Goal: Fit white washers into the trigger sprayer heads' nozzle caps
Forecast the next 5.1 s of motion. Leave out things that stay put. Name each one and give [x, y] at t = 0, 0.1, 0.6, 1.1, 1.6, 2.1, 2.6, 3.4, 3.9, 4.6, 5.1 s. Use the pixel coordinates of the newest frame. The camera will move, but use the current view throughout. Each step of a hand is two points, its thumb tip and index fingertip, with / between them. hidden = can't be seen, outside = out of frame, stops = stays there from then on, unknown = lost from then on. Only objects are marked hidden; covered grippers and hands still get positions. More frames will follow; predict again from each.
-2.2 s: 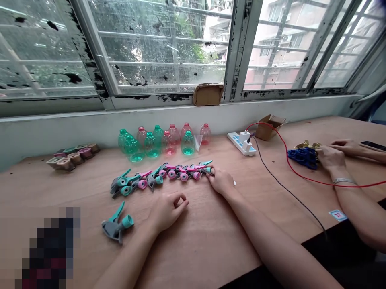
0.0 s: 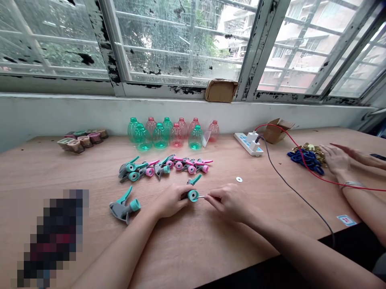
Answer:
right hand: [206, 197]/[216, 206] [207, 196]/[216, 206] [212, 193]/[210, 197] [206, 196]/[215, 201] [205, 198]/[212, 208] [207, 195]/[209, 202] [209, 198]/[214, 205] [208, 197]/[213, 205] [205, 195]/[213, 204] [204, 196]/[209, 206] [203, 197]/[203, 202]

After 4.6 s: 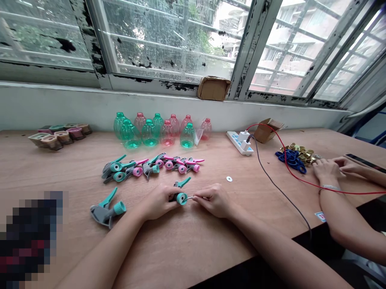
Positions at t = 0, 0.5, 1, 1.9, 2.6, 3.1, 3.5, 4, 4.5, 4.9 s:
teal and grey trigger sprayer head: [180, 195] [181, 195] [180, 194] [181, 195] [179, 192] [179, 191] [180, 191] [180, 190] [178, 187] [180, 193]
metal tweezers: [192, 197] [191, 198] [193, 194] [193, 197] [191, 195] [193, 193] [193, 194] [193, 191] [191, 189] [192, 194]
white washer: [183, 199] [183, 198] [184, 197] [184, 198] [182, 194] [183, 194] [185, 195] [184, 192] [183, 190] [184, 196]
left hand: [180, 203]/[185, 201] [181, 202]/[185, 200] [181, 200]/[185, 199] [183, 201]/[185, 201] [179, 198]/[183, 198] [182, 197]/[184, 197] [182, 197]/[184, 198] [182, 196]/[180, 200] [181, 194]/[180, 196] [183, 198]/[181, 202]
right hand: [194, 197]/[199, 206] [193, 198]/[193, 202] [198, 196]/[201, 201] [195, 197]/[200, 204] [193, 197]/[195, 201] [196, 194]/[202, 198] [194, 192]/[204, 201] [196, 190]/[203, 198] stops

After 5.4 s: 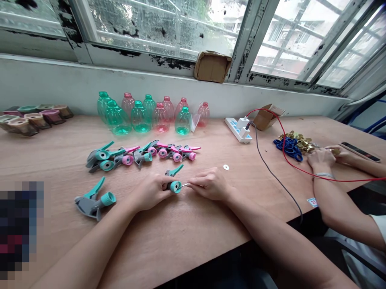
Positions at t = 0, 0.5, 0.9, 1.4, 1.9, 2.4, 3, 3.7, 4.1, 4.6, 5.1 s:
teal and grey trigger sprayer head: [173, 184] [173, 182] [172, 183] [172, 182] [171, 178] [171, 175] [171, 174] [172, 176] [171, 177] stops
metal tweezers: [186, 185] [186, 184] [185, 185] [185, 185] [184, 182] [186, 178] [185, 176] [185, 178] stops
white washer: [177, 187] [177, 185] [176, 187] [175, 185] [175, 180] [175, 176] [174, 175] [176, 179] [176, 178] [177, 179] [178, 181]
left hand: [176, 190]/[176, 192] [175, 188]/[174, 190] [174, 190]/[176, 189] [173, 190]/[174, 191] [175, 185]/[173, 190] [178, 181]/[173, 187] [178, 180]/[173, 186] [173, 182]/[177, 176] [172, 182]/[175, 179] [172, 182]/[175, 180] [175, 184]/[178, 183]
right hand: [189, 185]/[193, 188] [188, 185]/[193, 188] [188, 186]/[190, 189] [188, 186]/[190, 190] [188, 184]/[189, 185] [189, 180]/[192, 183] [189, 179]/[190, 180] [188, 180]/[186, 178] [189, 179]/[190, 181] [190, 179]/[193, 182] [190, 179]/[194, 184]

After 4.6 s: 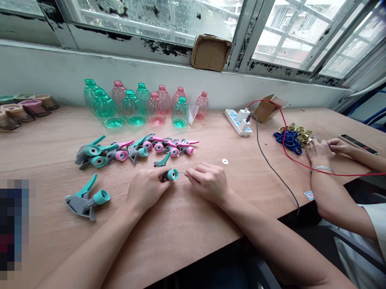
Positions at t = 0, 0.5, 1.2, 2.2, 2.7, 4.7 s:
teal and grey trigger sprayer head: [168, 173] [171, 174] [173, 179] [169, 171] [167, 172] [166, 173]
metal tweezers: [184, 173] [185, 174] [185, 182] [185, 172] [180, 172] hidden
white washer: [174, 174] [176, 177] [176, 183] [173, 173] [172, 175] hidden
left hand: [169, 178]/[172, 175] [172, 180]/[175, 178] [175, 185]/[177, 187] [175, 177]/[173, 181] [169, 178]/[171, 181] [168, 180]/[178, 168]
right hand: [187, 174]/[190, 178] [188, 175]/[192, 179] [187, 182]/[192, 186] [189, 174]/[192, 177] [182, 173]/[189, 177] unknown

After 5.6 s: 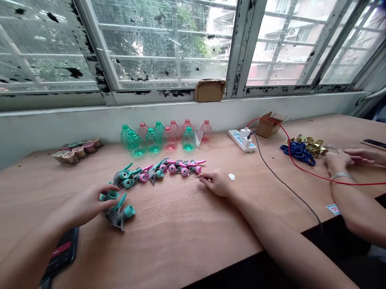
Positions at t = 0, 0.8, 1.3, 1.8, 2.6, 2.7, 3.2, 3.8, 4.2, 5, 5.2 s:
teal and grey trigger sprayer head: [121, 176] [169, 171] [189, 194] [189, 195] [191, 196] [191, 197] [191, 195] [190, 196] [190, 193] stops
metal tweezers: [199, 177] [205, 169] [200, 188] [200, 194] [202, 199] [202, 199] [203, 197] [201, 199] [201, 195] [204, 190] [203, 192]
white washer: [125, 175] [170, 173] [192, 195] [192, 198] [194, 199] [194, 198] [195, 197] [193, 197] [192, 194] stops
left hand: [119, 196]/[120, 191] [167, 177]/[172, 163] [190, 201]/[197, 190] [191, 202]/[198, 192] [192, 202]/[199, 195] [192, 201]/[199, 195] [192, 200]/[198, 192] [192, 201]/[197, 196] [194, 199]/[197, 188] stops
right hand: [202, 180]/[198, 180] [207, 172]/[203, 172] [207, 188]/[209, 193] [210, 192]/[212, 198] [204, 198]/[213, 207] [204, 199]/[210, 207] [207, 197]/[214, 204] [204, 198]/[208, 208] [204, 196]/[205, 205] [207, 193]/[204, 191] [207, 195]/[203, 192]

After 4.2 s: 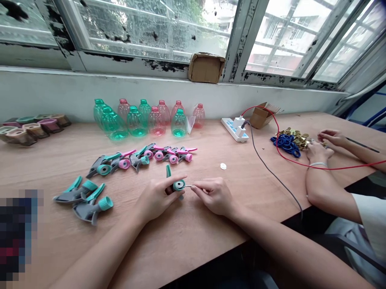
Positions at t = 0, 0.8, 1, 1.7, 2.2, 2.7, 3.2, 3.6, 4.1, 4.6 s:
teal and grey trigger sprayer head: [177, 184] [175, 184] [176, 184] [177, 185] [177, 186] [178, 186] [179, 186] [180, 185] [179, 188] [105, 178]
metal tweezers: [189, 186] [193, 181] [192, 182] [190, 188] [190, 187] [196, 184] [200, 183] [232, 165] [211, 150] [187, 168]
white washer: [180, 185] [179, 184] [179, 184] [182, 187] [184, 186] [186, 185] [191, 183] [224, 165] stops
left hand: [182, 190]/[185, 178] [181, 190]/[185, 177] [182, 190]/[185, 177] [179, 191]/[186, 180] [179, 191]/[182, 184] [180, 192]/[186, 185] [180, 193]/[188, 180] [180, 193]/[186, 176] [180, 195]/[185, 186] [114, 179]/[115, 173]
right hand: [193, 188]/[194, 196] [196, 184]/[192, 181] [196, 186]/[192, 183] [193, 187]/[203, 194] [193, 187]/[198, 192] [200, 186]/[199, 184] [208, 184]/[206, 183] [234, 167]/[236, 174] [213, 157]/[210, 157] [192, 173]/[186, 171]

